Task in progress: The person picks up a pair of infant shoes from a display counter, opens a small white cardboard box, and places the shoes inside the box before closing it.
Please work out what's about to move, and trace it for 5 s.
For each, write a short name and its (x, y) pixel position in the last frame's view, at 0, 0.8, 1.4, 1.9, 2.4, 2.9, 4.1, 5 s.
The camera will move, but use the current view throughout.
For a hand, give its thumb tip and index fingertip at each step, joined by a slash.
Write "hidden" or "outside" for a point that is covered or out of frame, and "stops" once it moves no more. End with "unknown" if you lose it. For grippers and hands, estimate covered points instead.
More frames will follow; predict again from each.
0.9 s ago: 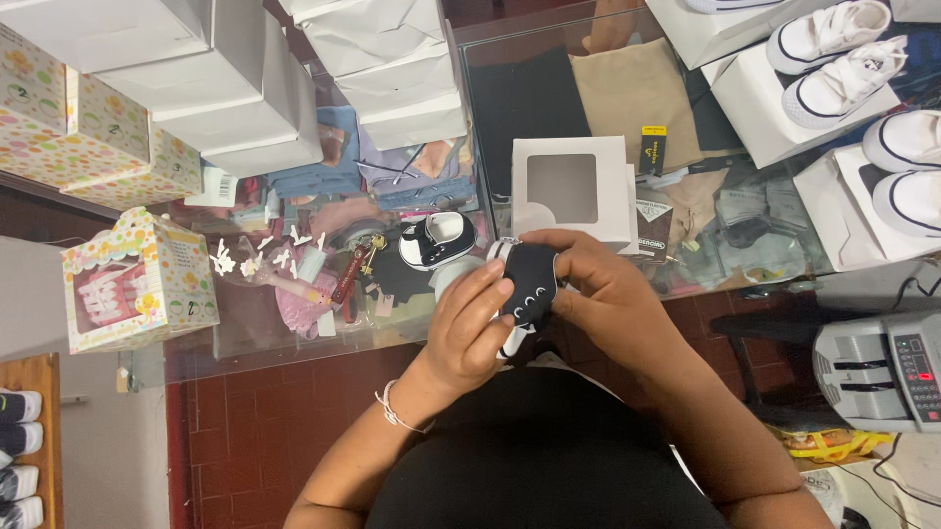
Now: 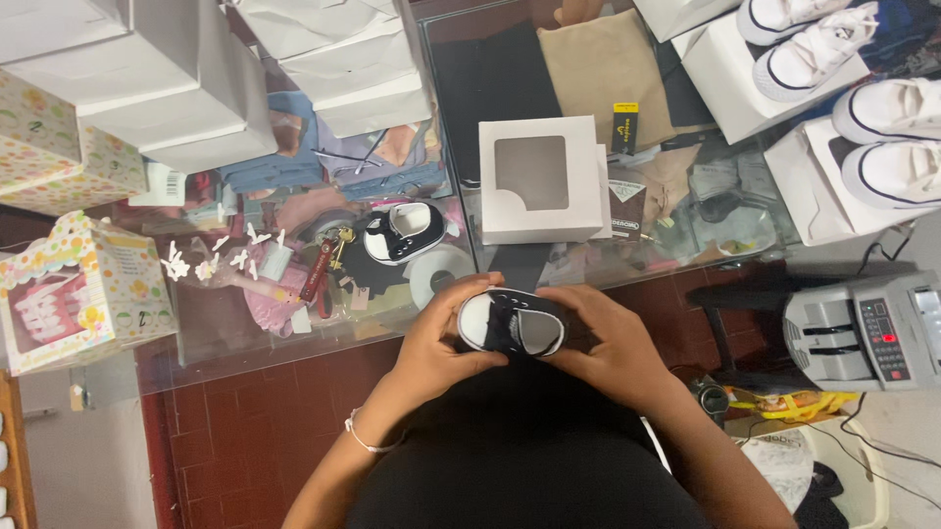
black and white infant shoe: (510, 323) (695, 199) (695, 199) (695, 199) (695, 199) (695, 199) (674, 233) (443, 332)
black and white infant shoe: (404, 232) (404, 232) (404, 232) (404, 232) (404, 232) (404, 232) (696, 191) (445, 276)
small white cardboard box with window: (541, 179) (544, 180) (513, 266) (428, 272) (339, 304) (226, 355) (436, 272) (491, 284)
left hand: (513, 360)/(489, 287) (500, 199)/(464, 173) (498, 332)/(453, 232) (418, 317)/(397, 268) (336, 353)/(329, 298) (190, 410)/(200, 352) (387, 296)/(415, 268) (409, 271)/(429, 254)
right hand: (537, 356)/(537, 293) (598, 253)/(617, 209) (592, 332)/(587, 229) (528, 414)/(526, 317) (368, 432)/(351, 390) (453, 238)/(441, 216) (697, 255)/(714, 243) (542, 295)/(539, 267)

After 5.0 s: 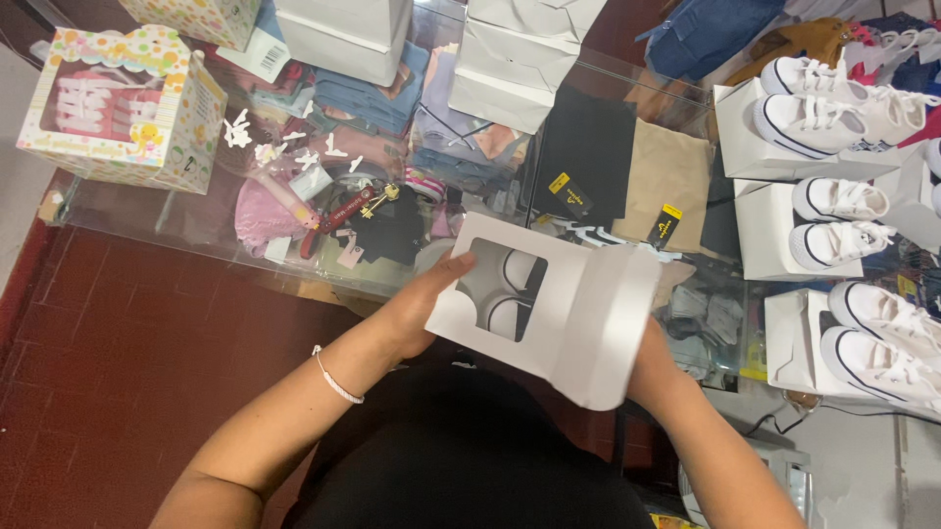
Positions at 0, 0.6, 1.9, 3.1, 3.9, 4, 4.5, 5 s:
black and white infant shoe: (510, 319) (548, 324) (512, 277) (512, 277) (512, 277) (512, 277) (511, 274) hidden
black and white infant shoe: (525, 273) (536, 290) (551, 282) (551, 282) (551, 282) (551, 282) (552, 280) hidden
small white cardboard box with window: (526, 301) (566, 301) (544, 294) (542, 290) (550, 291) (550, 291) (547, 290) (551, 274)
left hand: (476, 254)/(477, 250) (501, 305)/(499, 237) (527, 252)/(528, 254) (566, 219)/(563, 220) (283, 115)/(249, 99) (321, 129)/(304, 94) (501, 311)/(513, 249) (502, 308)/(492, 223)
right hand: (599, 328)/(613, 303) (636, 325)/(691, 259) (563, 254)/(560, 217) (570, 234)/(563, 226) (637, 206)/(630, 194) (671, 217)/(680, 192) (577, 322)/(631, 232) (601, 267)/(599, 250)

